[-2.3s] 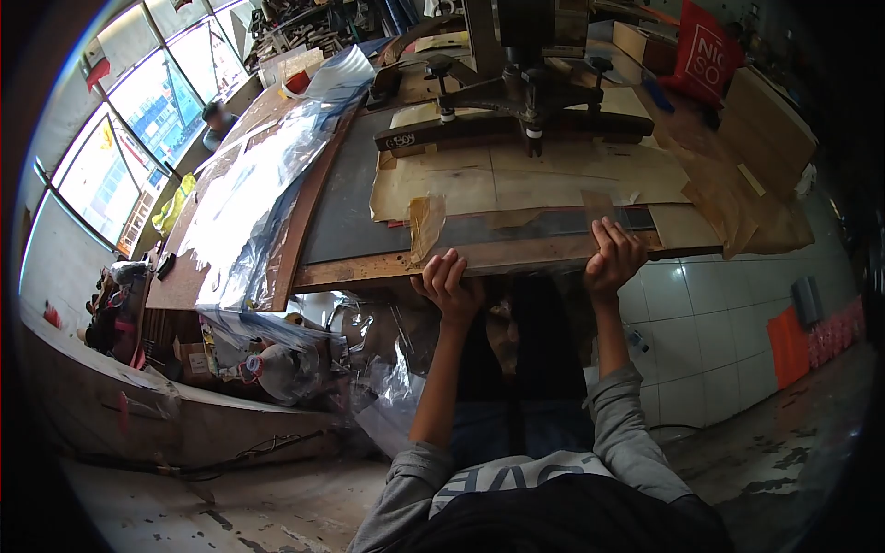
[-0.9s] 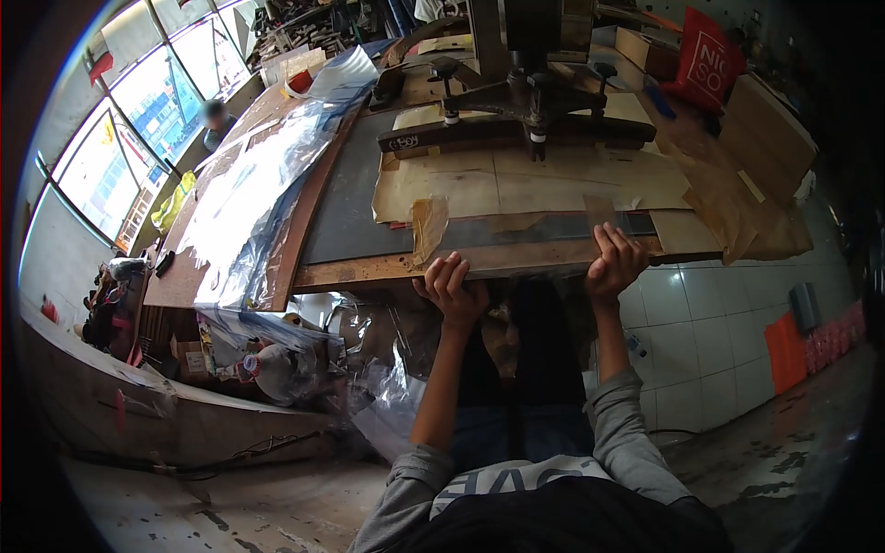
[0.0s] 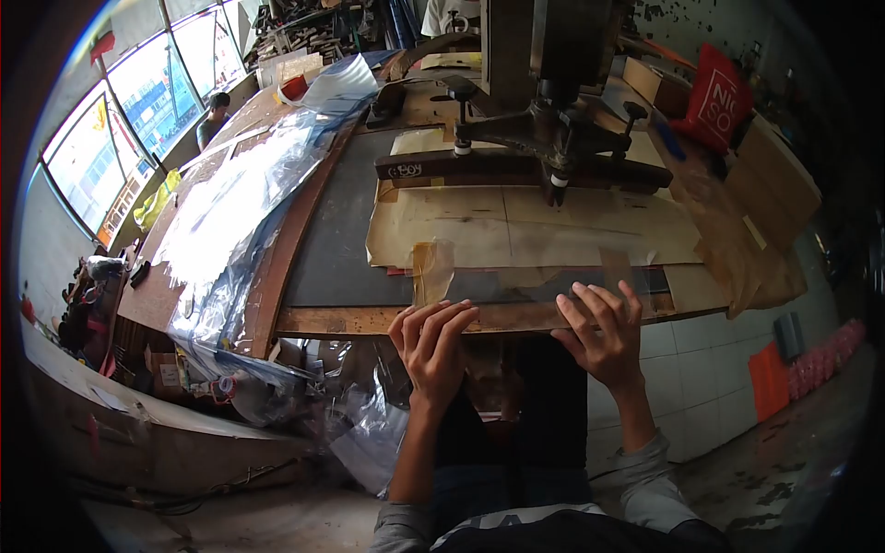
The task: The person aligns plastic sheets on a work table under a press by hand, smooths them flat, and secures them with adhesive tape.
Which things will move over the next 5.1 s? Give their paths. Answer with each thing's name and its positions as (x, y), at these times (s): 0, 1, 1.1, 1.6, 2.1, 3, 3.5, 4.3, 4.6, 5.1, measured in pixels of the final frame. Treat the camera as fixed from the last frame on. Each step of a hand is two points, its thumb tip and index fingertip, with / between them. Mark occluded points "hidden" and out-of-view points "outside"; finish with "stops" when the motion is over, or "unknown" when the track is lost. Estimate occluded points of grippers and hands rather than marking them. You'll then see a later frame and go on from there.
clear plastic sheet: (514, 315) (522, 371) (520, 367) (539, 309) (531, 333) (513, 369) (345, 298) (387, 396) (523, 402) (548, 336)
left hand: (461, 320)/(471, 305) (457, 309)/(451, 279) (480, 252)/(471, 222) (497, 254)/(491, 241) (477, 381)/(466, 368) (435, 448)/(434, 448) (352, 483)/(353, 484) (389, 412)/(379, 403) (478, 385)/(469, 378) (518, 268)/(499, 203)
right hand: (558, 325)/(560, 299) (606, 426)/(604, 399) (607, 455)/(591, 414) (577, 266)/(584, 244) (577, 256)/(581, 241) (580, 245)/(584, 231) (378, 111)/(385, 91) (427, 415)/(382, 350) (577, 408)/(571, 384) (585, 223)/(575, 204)

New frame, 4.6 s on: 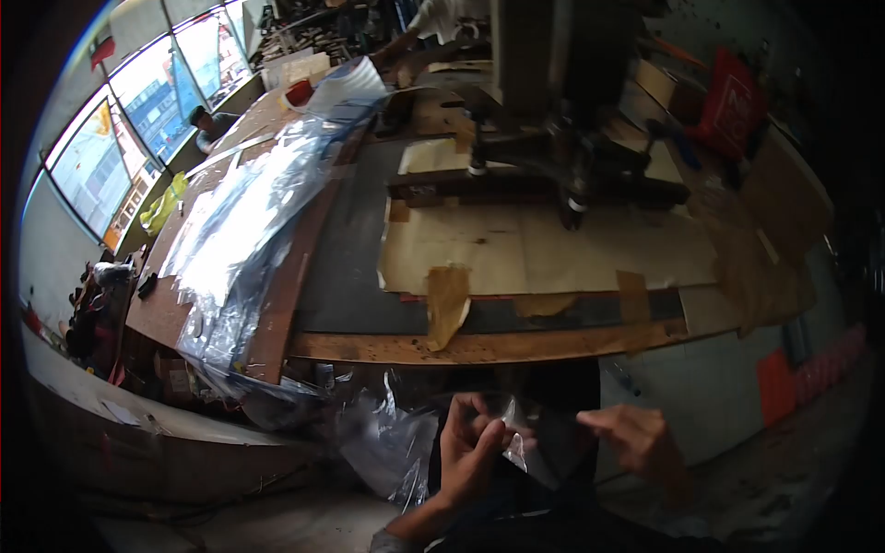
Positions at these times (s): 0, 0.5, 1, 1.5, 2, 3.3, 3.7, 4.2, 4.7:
clear plastic sheet: (536, 435) (563, 368) (553, 341) (565, 344) (565, 388) (546, 346) stops
left hand: (494, 421)/(485, 411) (535, 301)/(518, 233) (518, 293)/(520, 283) (534, 332)/(525, 280) (526, 347)/(520, 277) (510, 264)/(496, 229) (517, 270)/(496, 239) (512, 270)/(490, 227) (513, 270)/(492, 229)
right hand: (588, 439)/(584, 418) (603, 252)/(594, 231) (560, 297)/(571, 277) (625, 308)/(631, 309) (652, 487)/(658, 467) (619, 280)/(623, 255) (619, 266)/(623, 245) (616, 258)/(618, 238) (619, 254)/(619, 240)

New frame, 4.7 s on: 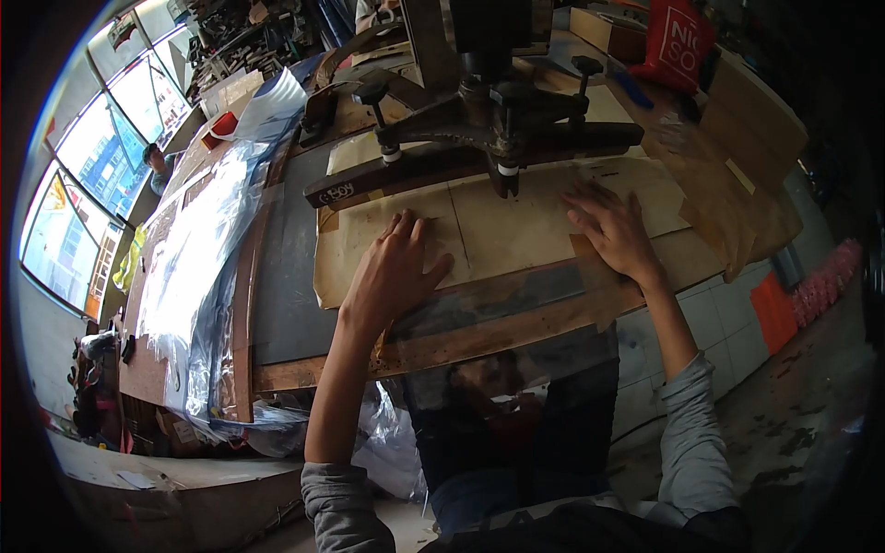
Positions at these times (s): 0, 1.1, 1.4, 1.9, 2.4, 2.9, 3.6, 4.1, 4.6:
clear plastic sheet: (506, 325) (510, 323) (521, 345) (521, 356) (519, 374) (516, 367) (517, 329) stops
left hand: (450, 257)/(421, 217) (440, 256)/(427, 222) (462, 318)/(449, 281) (467, 326)/(449, 285) (378, 401)/(358, 384) (470, 347)/(457, 314) (486, 357)/(467, 323) (457, 340)/(461, 322) (463, 337)/(462, 323)
right hand: (570, 214)/(569, 198) (570, 217)/(568, 196) (578, 226)/(584, 215) (577, 289)/(581, 251) (695, 253)/(620, 235) (589, 312)/(586, 278) (581, 327)/(580, 283) stops

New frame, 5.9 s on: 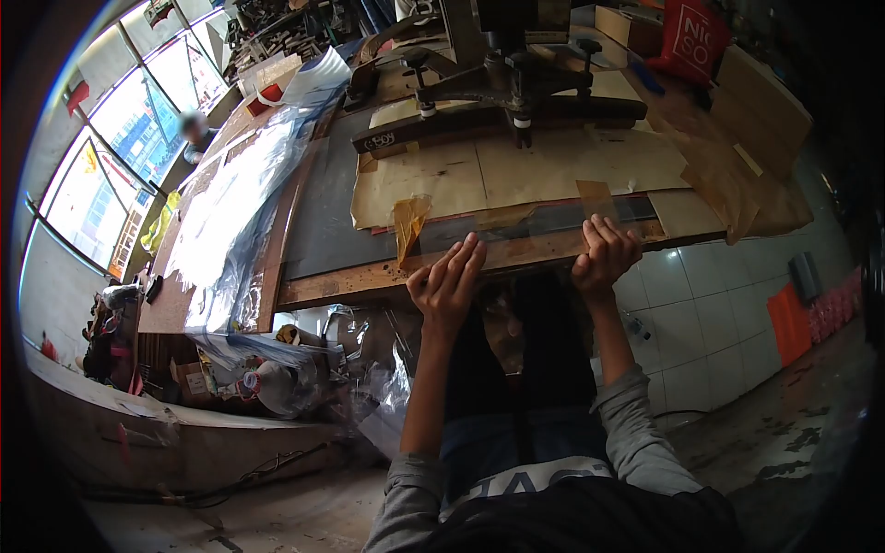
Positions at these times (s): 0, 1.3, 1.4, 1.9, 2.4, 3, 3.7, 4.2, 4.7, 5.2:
clear plastic sheet: (528, 249) (536, 224) (537, 250) (535, 271) (546, 268) (519, 242) (532, 224) (528, 203) (539, 208) (539, 211)
left hand: (474, 257)/(479, 245) (449, 238)/(454, 215) (450, 262)/(453, 239) (443, 328)/(457, 304) (458, 321)/(475, 296) (447, 251)/(455, 245) (448, 233)/(455, 227) (429, 197)/(434, 192) (457, 235)/(479, 217) (450, 230)/(473, 210)
right hand: (584, 252)/(585, 223) (623, 185)/(618, 179) (631, 209)/(632, 205) (565, 183)/(565, 153) (564, 199)/(554, 170) (569, 195)/(566, 185) (602, 200)/(590, 176) (583, 163)/(577, 150) (583, 177)/(582, 145) (581, 174)/(578, 144)

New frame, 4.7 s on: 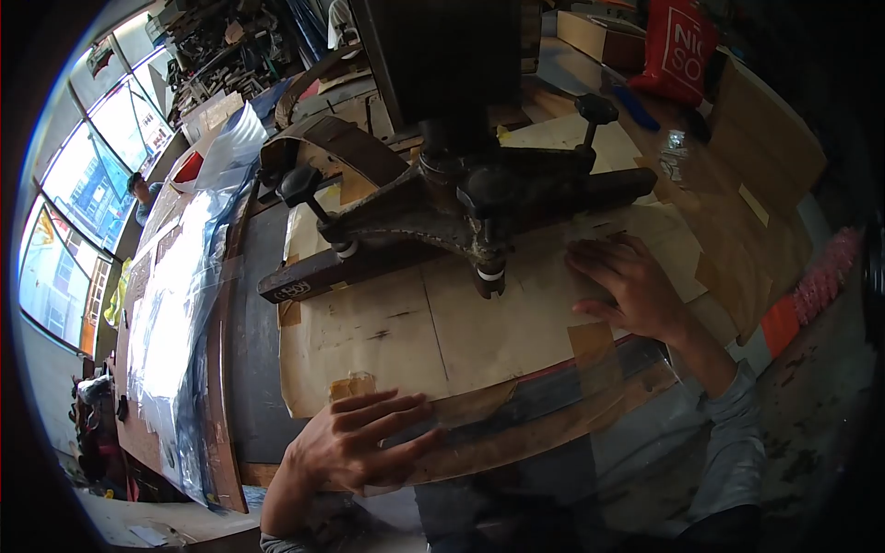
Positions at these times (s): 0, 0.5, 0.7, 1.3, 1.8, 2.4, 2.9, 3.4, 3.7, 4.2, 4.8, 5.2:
clear plastic sheet: (519, 394) (519, 399) (518, 395) (511, 388) (499, 399) (501, 384) (505, 372) (505, 373) (503, 371) (504, 372) (494, 380) (491, 379)
left hand: (415, 452)/(440, 430) (406, 447)/(431, 424) (398, 441)/(427, 418) (401, 432)/(423, 403) (400, 426)/(414, 399) (393, 423)/(405, 391) (383, 415)/(400, 385) (383, 407)/(399, 382) (387, 410)/(399, 382) (385, 408)/(401, 378) (397, 408)/(404, 370) (407, 414)/(403, 364)
right hand: (575, 312)/(574, 260) (572, 306)/(568, 257) (568, 301)/(569, 257) (572, 293)/(566, 248) (583, 289)/(570, 255) (581, 280)/(574, 252) (584, 274)/(578, 257) (583, 268)/(575, 253) (582, 270)/(572, 248) stops

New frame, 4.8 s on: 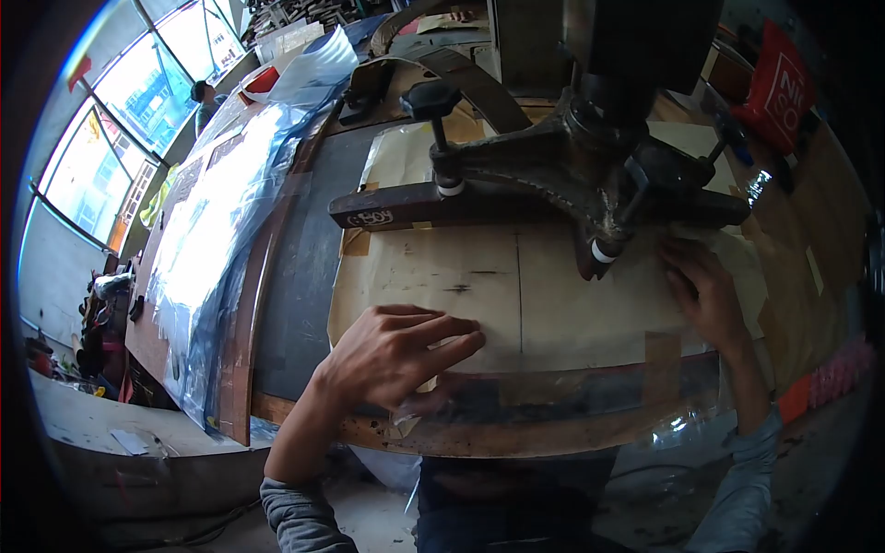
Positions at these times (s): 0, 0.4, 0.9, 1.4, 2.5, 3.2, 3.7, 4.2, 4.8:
clear plastic sheet: (567, 366) (562, 365) (565, 361) (567, 353) (567, 425) (536, 431) stops
left hand: (462, 373)/(481, 334) (470, 382)/(478, 326) (462, 363)/(468, 317) (446, 361)/(465, 324) (446, 371)/(469, 342) (439, 395)/(449, 359) (443, 395)/(438, 357) (441, 393)/(440, 354) (432, 395)/(442, 357)
right hand: (671, 274)/(666, 249) (671, 274)/(666, 249) (670, 275)/(665, 249) (669, 274)/(665, 250) (703, 371)/(674, 343) (664, 376)/(680, 335) stops

